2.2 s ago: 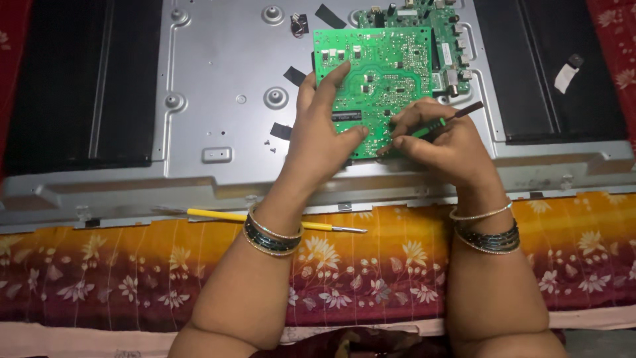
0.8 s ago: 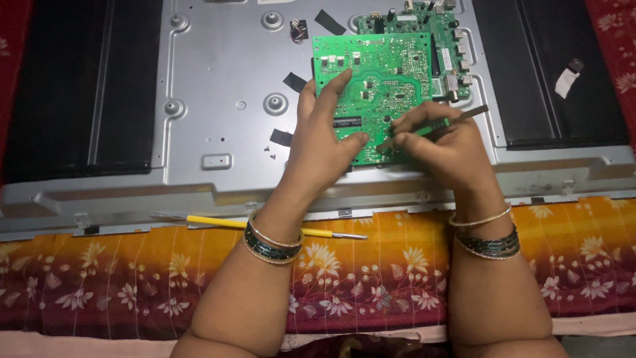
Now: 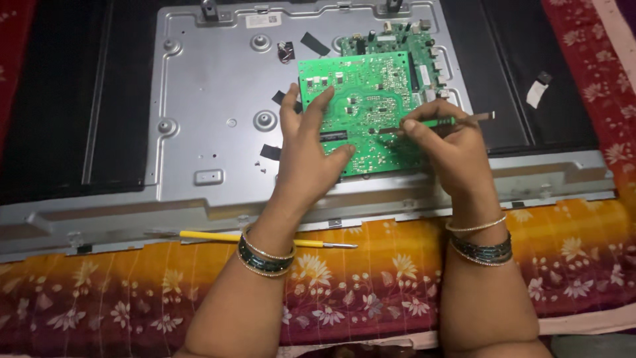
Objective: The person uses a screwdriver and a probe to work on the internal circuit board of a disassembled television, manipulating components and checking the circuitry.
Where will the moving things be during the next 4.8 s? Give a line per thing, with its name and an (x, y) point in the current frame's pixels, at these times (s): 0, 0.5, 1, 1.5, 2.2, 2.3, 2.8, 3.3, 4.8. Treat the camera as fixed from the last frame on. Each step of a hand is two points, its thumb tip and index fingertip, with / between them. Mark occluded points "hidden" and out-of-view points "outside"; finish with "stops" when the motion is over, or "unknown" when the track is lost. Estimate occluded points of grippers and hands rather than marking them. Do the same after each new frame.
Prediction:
green-handled metal scraper tool: (437, 123) (434, 121) (428, 123) (422, 122) (420, 125) (421, 123) (421, 124) (410, 132) (421, 127)
left hand: (351, 149)/(331, 89) (377, 167)/(357, 105) (376, 166)/(355, 102) stops
right hand: (410, 124)/(411, 120) (412, 124)/(406, 117) (408, 124)/(405, 120) (407, 117)/(399, 110) (408, 119)/(400, 112) (408, 118)/(400, 111) (406, 118)/(400, 112) (395, 122)/(392, 113) (407, 119)/(402, 112)

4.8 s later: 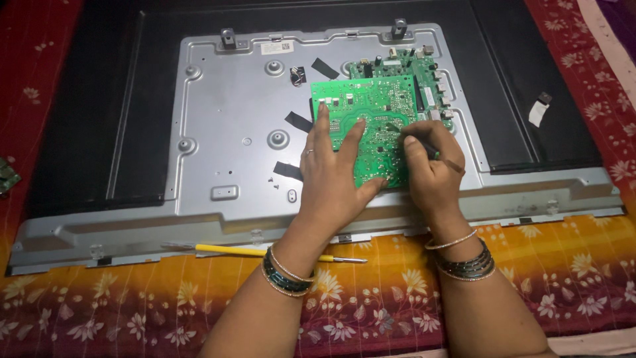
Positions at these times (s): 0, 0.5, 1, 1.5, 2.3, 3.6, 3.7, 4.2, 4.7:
green-handled metal scraper tool: (425, 147) (430, 153) (430, 151) (428, 153) (425, 153) (425, 153) (424, 150) (460, 153) (456, 156)
right hand: (411, 140)/(406, 134) (415, 144)/(407, 140) (416, 143)/(409, 139) (413, 147)/(405, 143) (410, 145)/(402, 141) (409, 143)/(402, 139) (409, 143)/(402, 139) (447, 141)/(441, 133) (446, 143)/(439, 136)

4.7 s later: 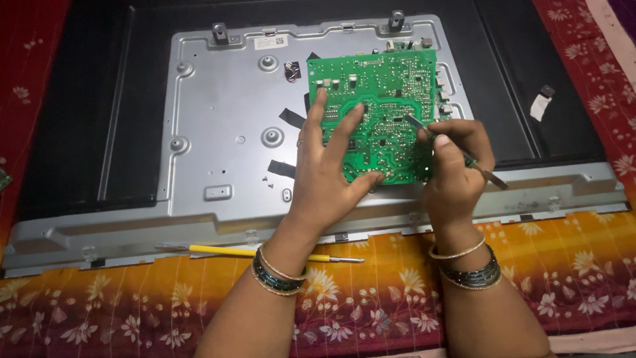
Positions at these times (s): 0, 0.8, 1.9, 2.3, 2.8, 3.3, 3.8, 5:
large green circuit board: (372, 118) (373, 118) (375, 122) (374, 123) (372, 128) (369, 130) (370, 128) (371, 135)
green-handled metal scraper tool: (456, 151) (441, 156) (431, 152) (425, 151) (420, 154) (416, 155) (444, 143) (430, 157)
left hand: (384, 180)/(361, 106) (384, 180)/(360, 103) (381, 180)/(367, 107) (379, 181)/(367, 107) (377, 182)/(365, 108) (377, 181)/(364, 108) (380, 183)/(364, 108) (343, 138)/(317, 101)
right hand: (445, 138)/(438, 130) (421, 141)/(416, 137) (411, 138)/(409, 132) (405, 137)/(403, 132) (400, 141)/(396, 138) (395, 146)/(391, 141) (423, 132)/(418, 127) (409, 144)/(404, 141)

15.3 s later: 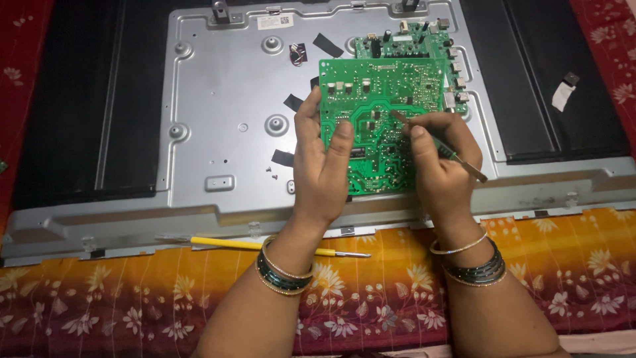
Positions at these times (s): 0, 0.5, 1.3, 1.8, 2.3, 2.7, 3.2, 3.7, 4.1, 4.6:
green-handled metal scraper tool: (439, 146) (443, 148) (440, 148) (441, 142) (437, 143) (431, 139) (428, 140) (441, 126) (457, 122) (468, 128)
left hand: (345, 128)/(325, 90) (347, 129)/(326, 92) (347, 130)/(325, 91) (348, 130)/(326, 91) (349, 131)/(325, 90) (344, 127)/(325, 89) (342, 127)/(324, 89) (339, 126)/(320, 87) (324, 118)/(319, 85) (301, 111)/(310, 82)
right hand: (419, 129)/(417, 125) (421, 131)/(420, 127) (417, 131)/(416, 127) (420, 129)/(416, 123) (416, 130)/(413, 123) (407, 131)/(407, 117) (419, 131)/(407, 117) (435, 121)/(435, 109) (454, 120)/(443, 103) (463, 123)/(459, 107)

